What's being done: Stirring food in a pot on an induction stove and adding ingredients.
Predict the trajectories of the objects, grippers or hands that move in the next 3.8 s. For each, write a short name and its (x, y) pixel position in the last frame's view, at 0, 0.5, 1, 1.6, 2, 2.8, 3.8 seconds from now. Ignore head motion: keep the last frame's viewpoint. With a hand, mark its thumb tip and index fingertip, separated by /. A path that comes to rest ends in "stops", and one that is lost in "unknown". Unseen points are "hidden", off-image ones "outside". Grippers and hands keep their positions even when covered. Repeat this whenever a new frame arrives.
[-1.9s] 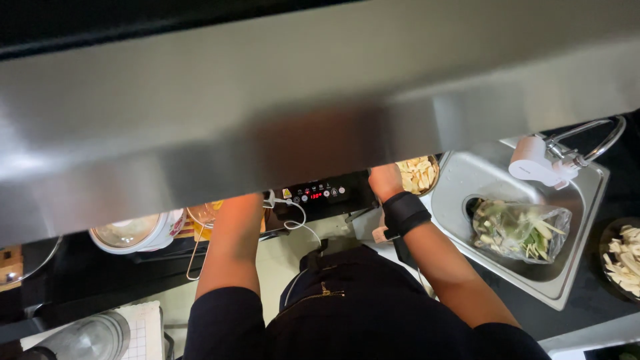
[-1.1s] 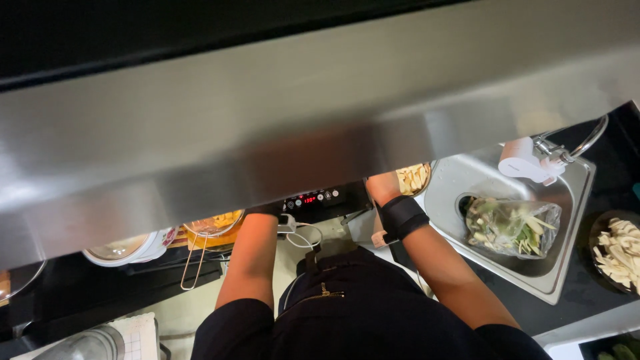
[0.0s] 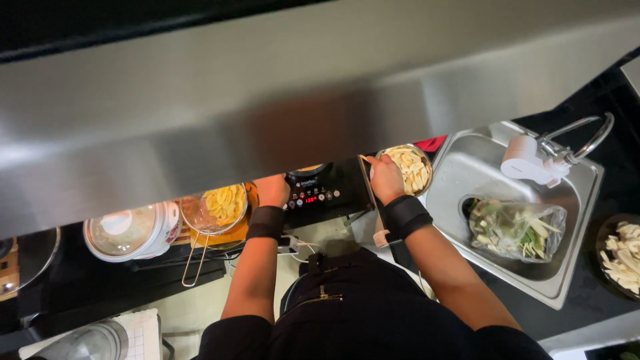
wooden spatula: hidden (298, 166) (298, 164) (289, 175) (288, 177) (284, 181) (263, 188)
gold metal fork: (363, 157) (359, 147) (350, 139) hidden hidden hidden hidden
left hand: (281, 175)/(279, 161) (280, 185)/(282, 170) (279, 187)/(282, 171) (278, 188)/(280, 173) (278, 188)/(277, 177) (278, 192)/(277, 177) (258, 206)/(253, 191)
right hand: (373, 170)/(367, 157) (373, 161)/(363, 150) (367, 153)/(358, 141) (362, 157)/(357, 152) (355, 149)/(358, 139) (359, 155)/(357, 144) (327, 146)/(327, 135)

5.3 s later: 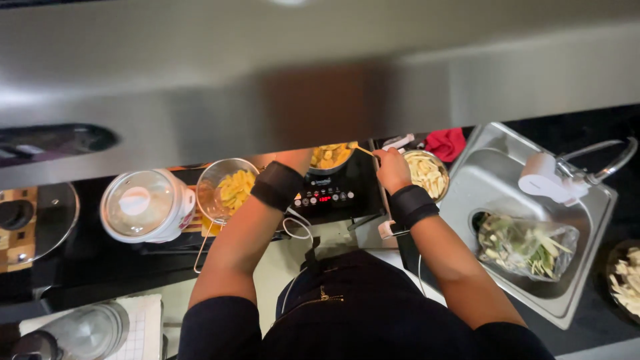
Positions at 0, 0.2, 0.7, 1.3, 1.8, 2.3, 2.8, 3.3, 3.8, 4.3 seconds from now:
left hand: (314, 123)/(310, 112) (312, 118)/(308, 107) (283, 121)/(274, 107) (290, 151)/(284, 131) (304, 148)/(296, 131) (316, 143)/(308, 126) (316, 124)/(308, 107) (315, 112)/(306, 93) (262, 138)/(253, 120) (261, 166)/(253, 147)
right hand: (383, 164)/(373, 152) (384, 167)/(373, 153) (382, 168)/(372, 154) (380, 169)/(371, 156) (379, 168)/(374, 148) (377, 168)/(371, 150) (375, 164)/(367, 155) (366, 139)/(370, 121) unknown

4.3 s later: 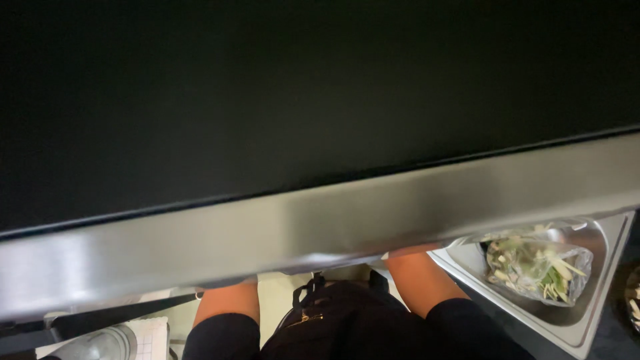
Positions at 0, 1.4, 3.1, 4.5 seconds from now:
left hand: (254, 207)/(246, 188) (264, 219)/(256, 201) (280, 211)/(278, 204) (290, 213)/(286, 203)

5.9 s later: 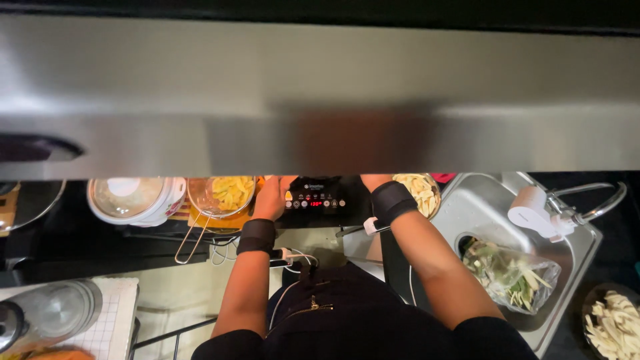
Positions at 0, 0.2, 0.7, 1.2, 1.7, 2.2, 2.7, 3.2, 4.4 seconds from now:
wooden spatula: (288, 180) (289, 171) (239, 182) (204, 205) (285, 152) hidden hidden hidden hidden
gold metal fork: hidden hidden (281, 149) (265, 170) (353, 148) (367, 162) hidden hidden (358, 169)
yellow cooked food slice: hidden (324, 161) (259, 148) hidden hidden hidden hidden hidden hidden
left hand: (285, 184)/(281, 174) (276, 187)/(272, 181) (221, 216)/(213, 208) (187, 236)/(178, 232) (260, 169)/(257, 164) (322, 130)/(325, 113) (329, 130)/(330, 112) (306, 149)/(305, 131) (304, 158)/(302, 154)
right hand: (355, 150)/(362, 135) (353, 152)/(352, 141) (301, 159)/(293, 153) (286, 179)/(275, 170) (363, 162)/(355, 151) (381, 177)/(374, 165) (377, 181)/(370, 168) (376, 177)/(376, 160) (373, 188)/(366, 175)

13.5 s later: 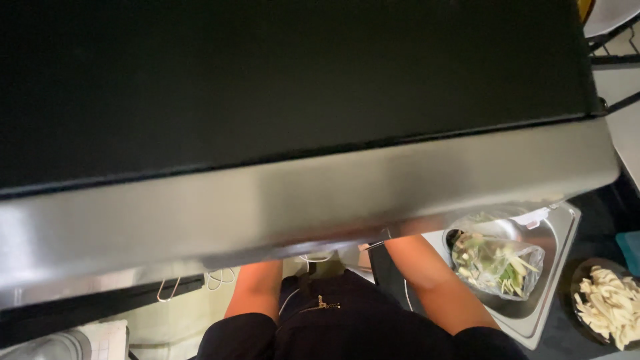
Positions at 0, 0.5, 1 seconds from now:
left hand: (249, 221)/(247, 211) (276, 197)/(273, 189) (275, 202)/(274, 195)

